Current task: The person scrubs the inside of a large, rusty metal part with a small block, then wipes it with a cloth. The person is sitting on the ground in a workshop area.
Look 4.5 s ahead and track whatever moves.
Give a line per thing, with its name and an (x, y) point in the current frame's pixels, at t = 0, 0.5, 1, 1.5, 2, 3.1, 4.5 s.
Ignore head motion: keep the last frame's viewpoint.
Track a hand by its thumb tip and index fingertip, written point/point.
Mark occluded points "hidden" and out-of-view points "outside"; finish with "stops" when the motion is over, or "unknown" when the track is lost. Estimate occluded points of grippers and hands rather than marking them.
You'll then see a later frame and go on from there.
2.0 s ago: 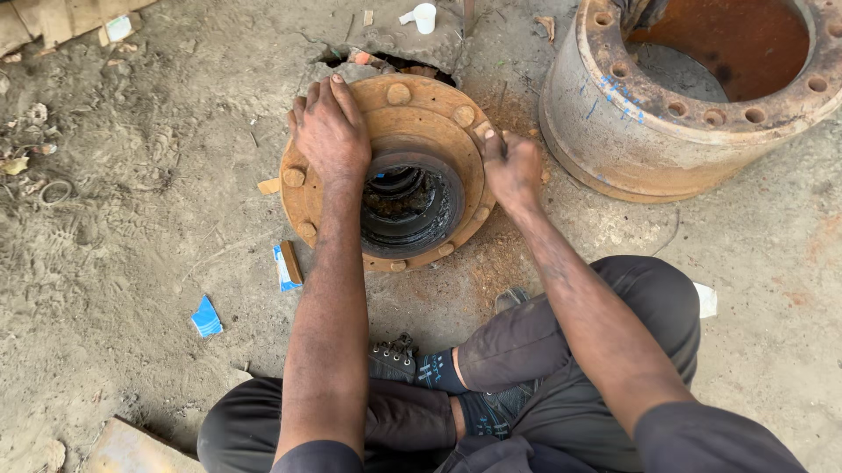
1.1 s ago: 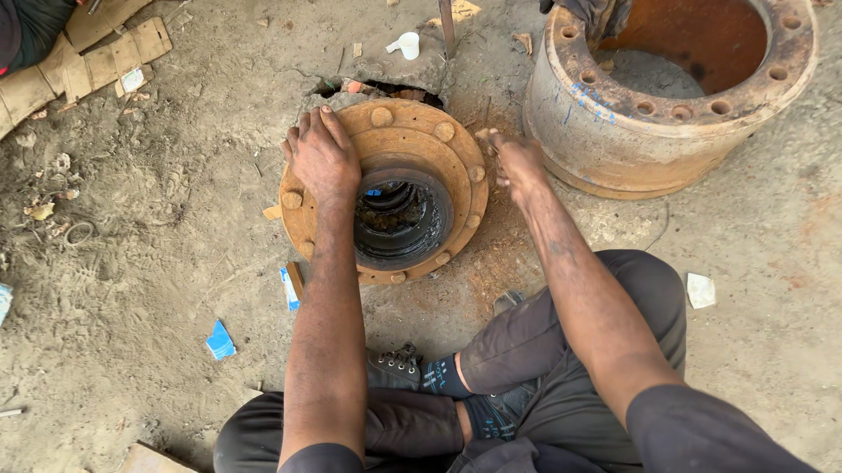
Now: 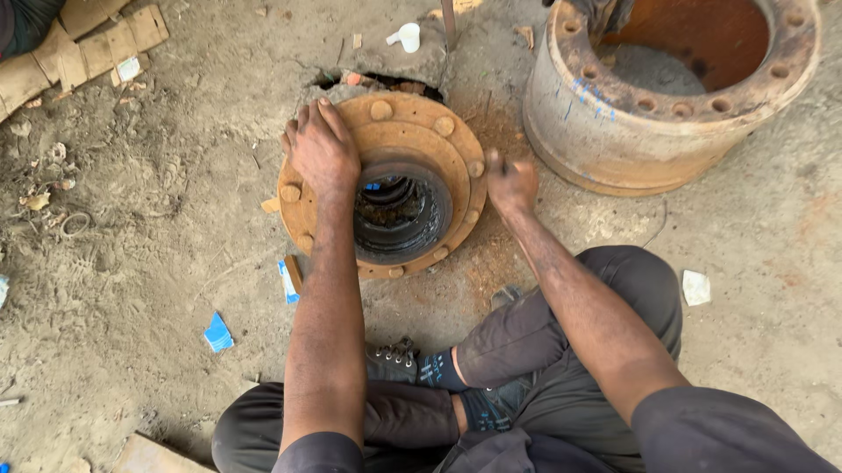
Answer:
small brown abrasive block: (492, 156) (495, 172) (494, 182) (473, 173) (475, 164) (470, 184) (448, 164)
left hand: (323, 101)/(321, 105) (326, 103)/(323, 103) (327, 106)/(326, 111) (328, 109)/(326, 107) (336, 102)/(329, 104) (342, 111)/(333, 104) (328, 105)/(326, 107)
right hand: (491, 152)/(498, 182) (493, 171)/(496, 194) (496, 185)/(496, 203) (479, 176)/(481, 187) (477, 171)/(484, 180) (469, 184)/(474, 202) (451, 169)/(451, 177)

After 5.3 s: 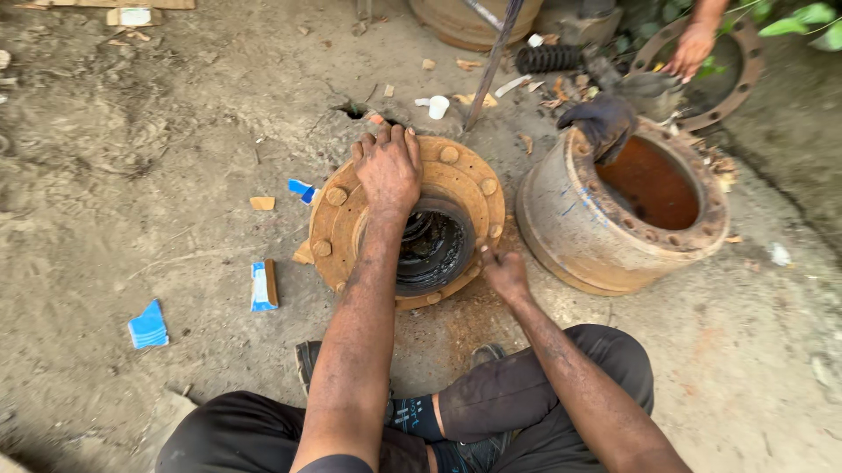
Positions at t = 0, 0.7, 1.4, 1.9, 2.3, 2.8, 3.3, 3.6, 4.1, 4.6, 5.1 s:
small brown abrasive block: (483, 244) (494, 256) (491, 224) (505, 230) (504, 249) (496, 264) (445, 296) (393, 298) (409, 187) (385, 221) (433, 180)
left hand: (410, 133)/(400, 136) (408, 130)/(398, 130) (414, 133)/(405, 133) (386, 193)/(371, 175) (451, 286)/(441, 282) (467, 304)/(471, 316) (444, 301)/(455, 312) (395, 302)/(400, 305) (395, 209)/(395, 192) (384, 236)/(380, 224) (418, 190)/(430, 180)
right hand: (483, 247)/(482, 264) (490, 257)/(492, 278) (491, 228)/(495, 235) (507, 237)/(498, 248) (505, 262)/(495, 273) (495, 270)/(486, 288) (452, 302)/(451, 316) (442, 318)/(441, 322) (442, 319)/(438, 322) (435, 319)/(435, 320) (433, 317)/(432, 318)

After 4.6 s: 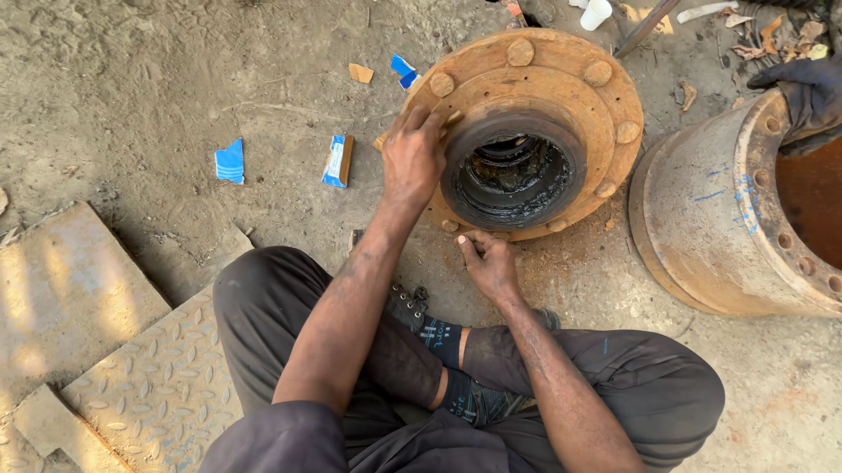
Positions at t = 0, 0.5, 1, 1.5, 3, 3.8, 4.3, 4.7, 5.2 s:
small brown abrasive block: (451, 118) (524, 91) (515, 105) (480, 122) (551, 138) (570, 133) (570, 126) (559, 124) (533, 116)
left hand: (443, 134)/(445, 118) (502, 97)/(521, 90) (504, 118)/(522, 102) (474, 118)/(486, 109) (546, 144)/(564, 160) (554, 154)/(569, 185) (562, 161)/(546, 146) (572, 167)/(538, 123) (571, 161)/(525, 120)
right hand: (460, 241)/(459, 243) (459, 239)/(457, 239) (457, 234)/(455, 229) (590, 124)/(587, 119) (558, 143)/(555, 144) (577, 131)/(574, 131) (574, 118)/(569, 120) (574, 126)/(567, 131) (543, 121)/(544, 113)

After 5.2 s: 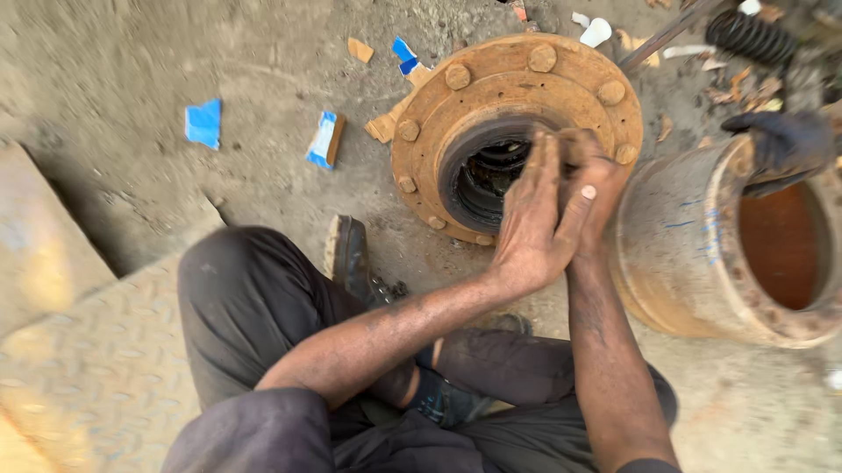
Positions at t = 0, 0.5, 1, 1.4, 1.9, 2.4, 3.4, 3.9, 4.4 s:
small brown abrasive block: (547, 135) (515, 128) (488, 135) (473, 142) (467, 143) (459, 153) (450, 175) stops
left hand: (587, 191)/(542, 138) (560, 185)/(511, 134) (460, 118)/(460, 121) (436, 133)/(438, 135) (428, 138)/(435, 140) (429, 138)/(436, 132) (422, 136)/(428, 124) (420, 142)/(425, 130) (418, 149)/(436, 130)
right hand: (557, 143)/(559, 135) (534, 131)/(526, 124) (500, 136)/(494, 129) (472, 147)/(464, 141) (467, 147)/(467, 141) (461, 154)/(456, 149) (455, 178)/(446, 173) (453, 176)/(445, 173) (449, 172)/(445, 172)

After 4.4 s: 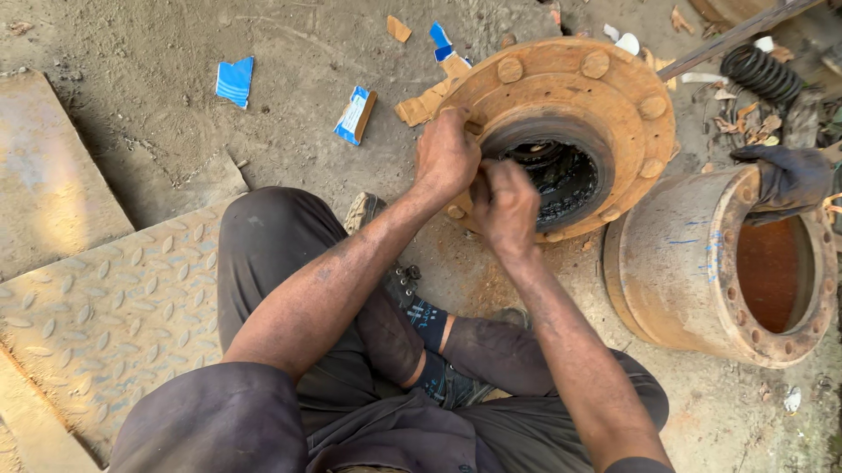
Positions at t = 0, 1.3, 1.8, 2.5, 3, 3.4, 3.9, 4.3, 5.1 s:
small brown abrasive block: (484, 166) (514, 148) (554, 144) (599, 203) (585, 223) (592, 183) (589, 190) (584, 214) (599, 182)
left hand: (458, 142)/(477, 126) (460, 130)/(473, 119) (464, 132)/(475, 125) (466, 134)/(477, 126) (465, 136)/(474, 127) (468, 133)/(472, 128) (467, 134)/(468, 127) (465, 135)/(467, 124) (466, 126)/(467, 114)
right hand: (483, 169)/(480, 167) (519, 143)/(518, 141) (562, 138)/(559, 141) (607, 209)/(609, 208) (583, 227)/(589, 222) (594, 190)/(581, 198) (589, 202)/(581, 200) (585, 219)/(583, 212) (599, 191)/(598, 182)

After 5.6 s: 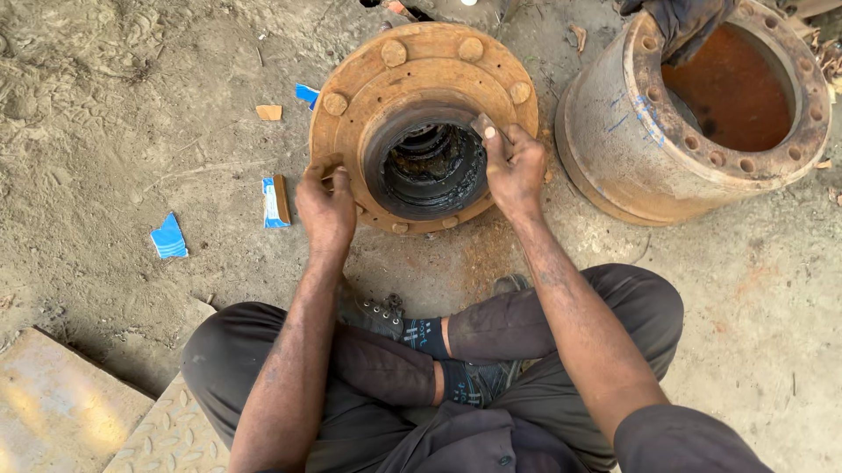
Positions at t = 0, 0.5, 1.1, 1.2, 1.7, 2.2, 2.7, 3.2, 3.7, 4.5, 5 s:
small brown abrasive block: (484, 127) (490, 127) (501, 143) (499, 145) (494, 140) (492, 167) (494, 181) (493, 185) (495, 177) (495, 155) (492, 150)
right hand: (492, 136)/(486, 139) (498, 139)/(497, 130) (503, 145)/(498, 150) (504, 151)/(498, 156) (496, 147)/(493, 145) (495, 171)/(489, 178) (496, 187)/(490, 203) (495, 189)/(486, 192) (496, 180)/(489, 188) (498, 160)/(490, 170) (496, 158)/(489, 166)

